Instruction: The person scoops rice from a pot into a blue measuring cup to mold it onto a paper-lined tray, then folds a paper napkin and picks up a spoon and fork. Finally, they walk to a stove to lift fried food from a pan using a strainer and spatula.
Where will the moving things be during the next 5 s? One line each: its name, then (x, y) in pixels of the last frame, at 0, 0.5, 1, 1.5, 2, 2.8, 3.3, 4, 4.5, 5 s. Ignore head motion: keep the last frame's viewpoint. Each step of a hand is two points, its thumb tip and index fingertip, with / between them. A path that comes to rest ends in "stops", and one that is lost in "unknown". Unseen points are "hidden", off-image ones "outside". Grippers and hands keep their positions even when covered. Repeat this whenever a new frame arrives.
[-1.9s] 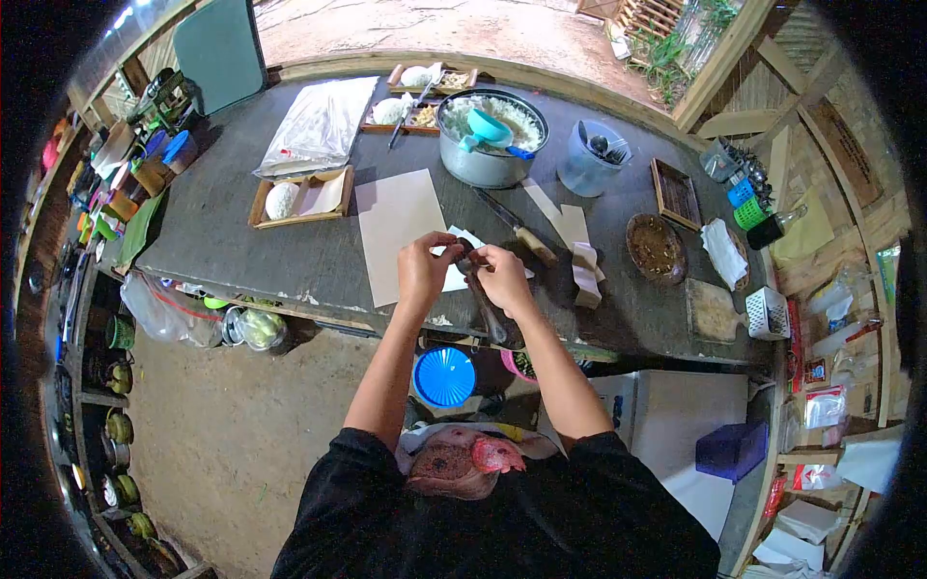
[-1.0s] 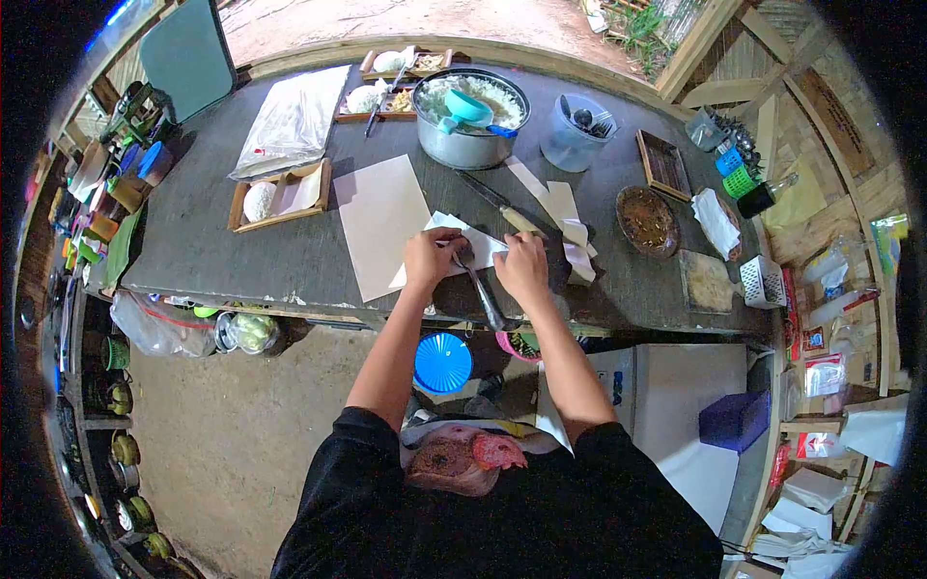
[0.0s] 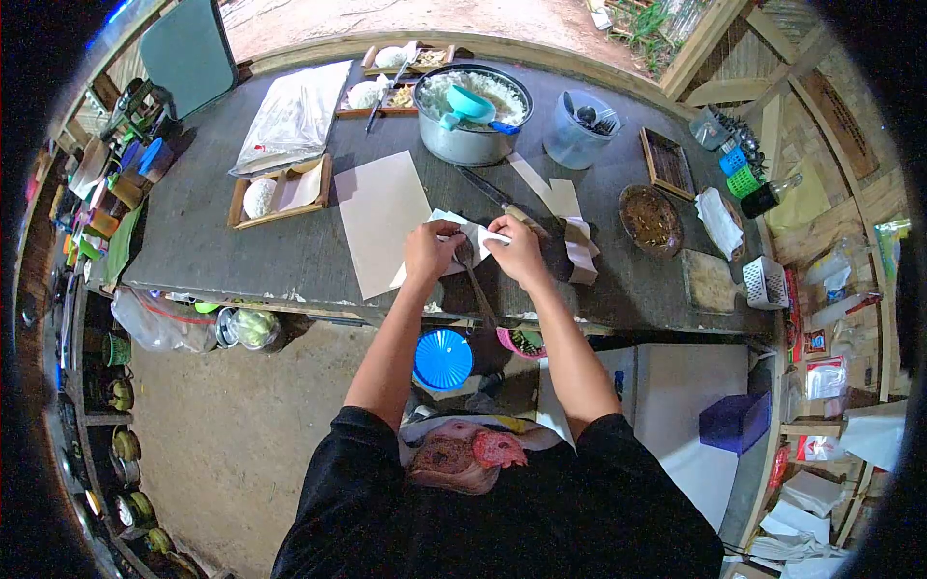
white paper napkin: (472, 237) (455, 234) (447, 238) (444, 243) (452, 236) (457, 231) (457, 225) (468, 239) (477, 234) (477, 221)
left hand: (461, 237)/(455, 229) (453, 238)/(451, 227) (455, 241)/(439, 233) (444, 265)/(435, 254) (452, 257)/(447, 248) (454, 271)/(447, 268) (466, 264)/(459, 256) (459, 245)/(465, 229) (469, 241)/(476, 224) (468, 236)/(482, 218)
right hand: (487, 241)/(491, 231) (460, 252)/(469, 229) (458, 282)/(461, 253) (473, 271)/(478, 265) (487, 261)/(482, 253) (480, 270)/(480, 260) (479, 263)/(481, 255) stops

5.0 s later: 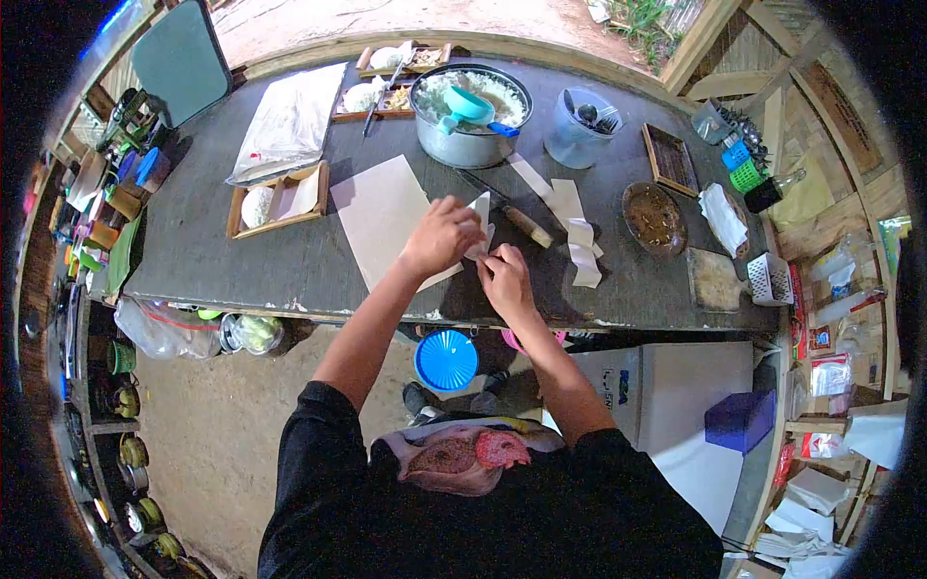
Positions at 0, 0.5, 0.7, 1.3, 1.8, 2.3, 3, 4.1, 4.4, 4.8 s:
metal spoon and fork: hidden hidden hidden (496, 276) (439, 277) (318, 269) (287, 243) (287, 229) stops
white paper napkin: (478, 229) (474, 247) (471, 245) (462, 228) (388, 227) (275, 220) (261, 197) (274, 181) (275, 184) (273, 188)
left hand: (469, 241)/(482, 223) (472, 249)/(471, 234) (471, 252)/(470, 236) (473, 233)/(443, 181) (408, 235)/(367, 199) (290, 234)/(270, 196) (245, 209)/(246, 197) (268, 218)/(277, 217) stops
right hand: (481, 264)/(485, 260) (480, 261)/(484, 257) (482, 253)/(487, 244) (486, 243)/(485, 236) (422, 247)/(419, 246) (295, 237)/(301, 233) (271, 206)/(273, 202) (279, 192)/(286, 189) (281, 195)/(289, 190) (277, 184)/(284, 186)

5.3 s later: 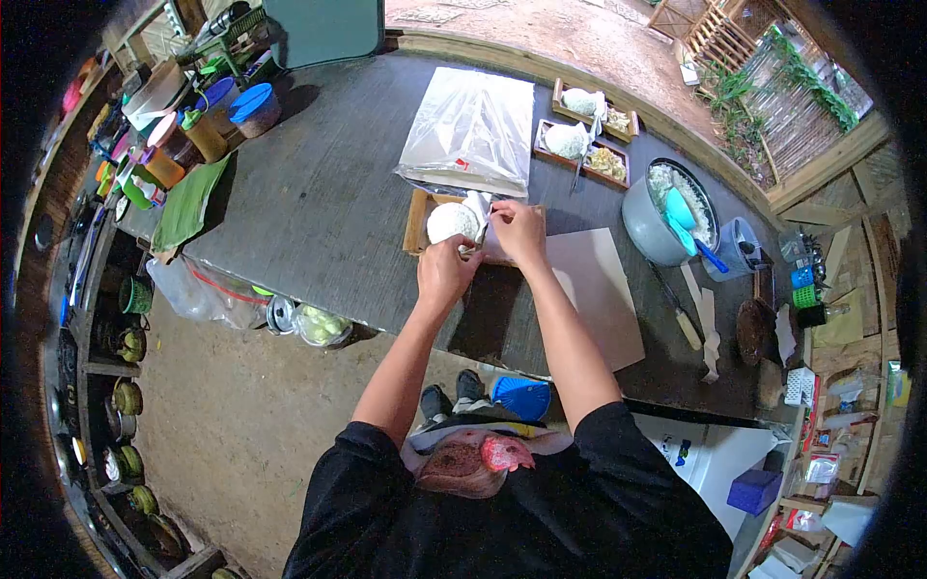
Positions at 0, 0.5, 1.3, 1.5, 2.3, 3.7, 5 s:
left hand: (482, 255)/(470, 245) (479, 246)/(471, 236) (488, 257)/(472, 247) (467, 330)/(460, 320) (391, 468)/(385, 464) (236, 480)/(242, 474) (125, 385)/(128, 387)
right hand: (495, 215)/(496, 208) (488, 222)/(488, 210) (519, 231)/(517, 222) (501, 313)/(500, 306) (498, 403)/(499, 401) (293, 373)/(298, 376) (191, 322)/(195, 324)

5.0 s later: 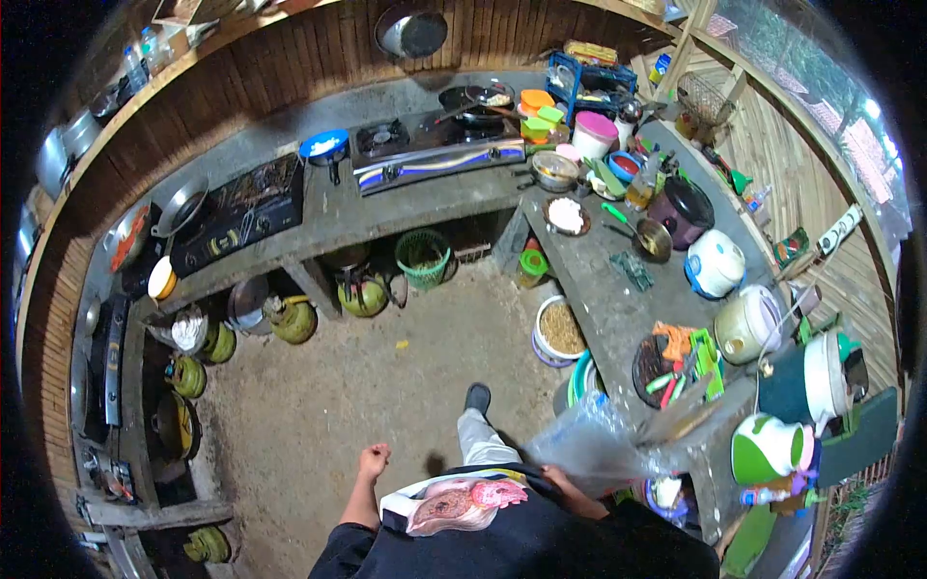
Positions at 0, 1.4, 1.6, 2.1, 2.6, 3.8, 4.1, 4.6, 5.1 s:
wire mesh strainer: (488, 97) (488, 97) (487, 94) (487, 99) (481, 92) (462, 85) stops
wooden-handled slotted spatula: (500, 111) (500, 111) (500, 111) (497, 110) (498, 106) (517, 104) (513, 104) (513, 102) (515, 96)
left hand: (387, 450)/(386, 450) (434, 113)/(430, 113) (449, 114)/(442, 110) (454, 121)/(448, 115) (449, 109)/(441, 107) (438, 107)/(431, 106) (439, 108)/(430, 111) stops
right hand: (545, 476)/(543, 478) (527, 163)/(528, 162) (529, 139)/(532, 135) (517, 123)/(519, 114) (517, 118)/(518, 113) (518, 117)/(524, 114) (516, 118)/(521, 116) (515, 119)/(521, 115) (517, 114)/(524, 107)

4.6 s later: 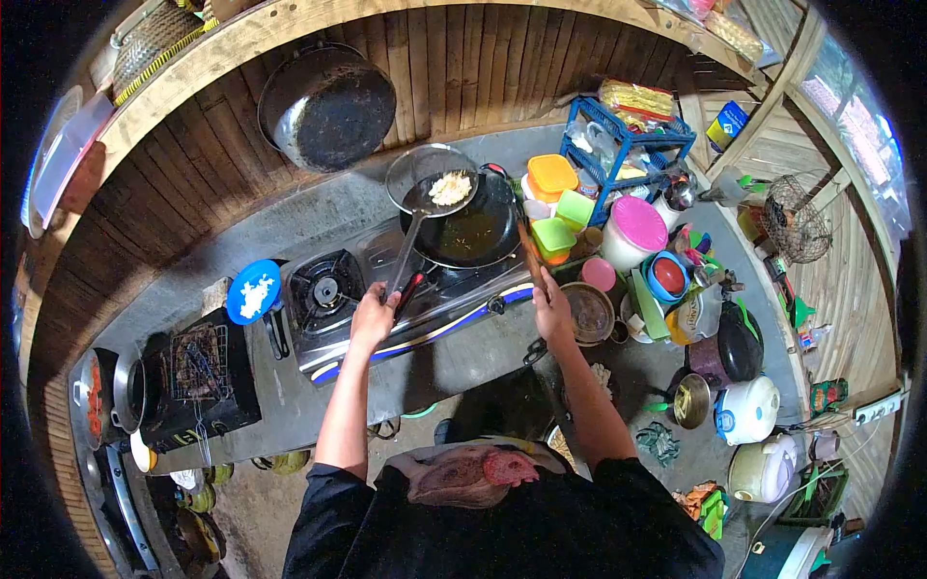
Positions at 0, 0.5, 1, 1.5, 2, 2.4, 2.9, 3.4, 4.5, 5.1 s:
wire mesh strainer: (430, 185) (431, 192) (432, 193) (432, 196) (479, 202) (636, 286) outside hidden hidden hidden
wooden-handled slotted spatula: (527, 243) (533, 241) (519, 250) (529, 256) (559, 300) (654, 437) outside outside hidden hidden
left hand: (397, 293)/(386, 285) (397, 301)/(384, 289) (400, 304)/(390, 297) (397, 304)/(393, 297) (425, 319)/(426, 306) (513, 398)/(523, 372) outside outside unknown
right hand: (533, 289)/(541, 270) (538, 289)/(549, 266) (530, 294)/(541, 271) (531, 298)/(542, 277) (560, 343)/(564, 328) (609, 480)/(620, 462) outside outside unknown

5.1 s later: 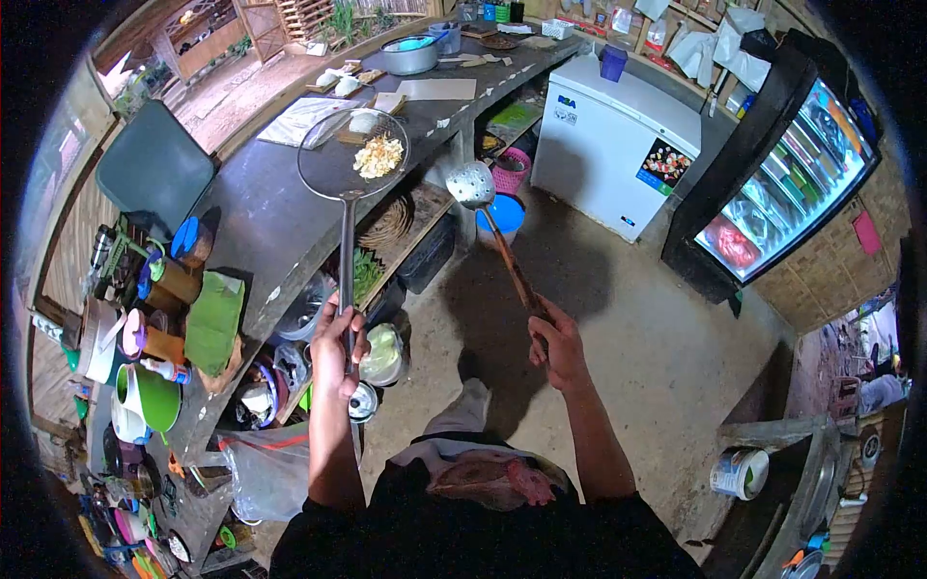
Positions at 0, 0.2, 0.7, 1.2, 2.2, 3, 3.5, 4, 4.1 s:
wire mesh strainer: (353, 159) (370, 119) (370, 72) (376, 65) (380, 66) (389, 65) stops
wooden-handled slotted spatula: (500, 242) (493, 179) (449, 89) (423, 73) stops
left hand: (345, 308)/(347, 292) (368, 240)/(368, 228) (381, 148)/(373, 147) (407, 119)/(396, 125) (421, 113)/(406, 119) stops
right hand: (532, 320)/(531, 298) (525, 237)/(523, 221) (481, 119)/(478, 113) (457, 90)/(451, 84) (451, 85)/(441, 76) (450, 76)/(440, 69) stops

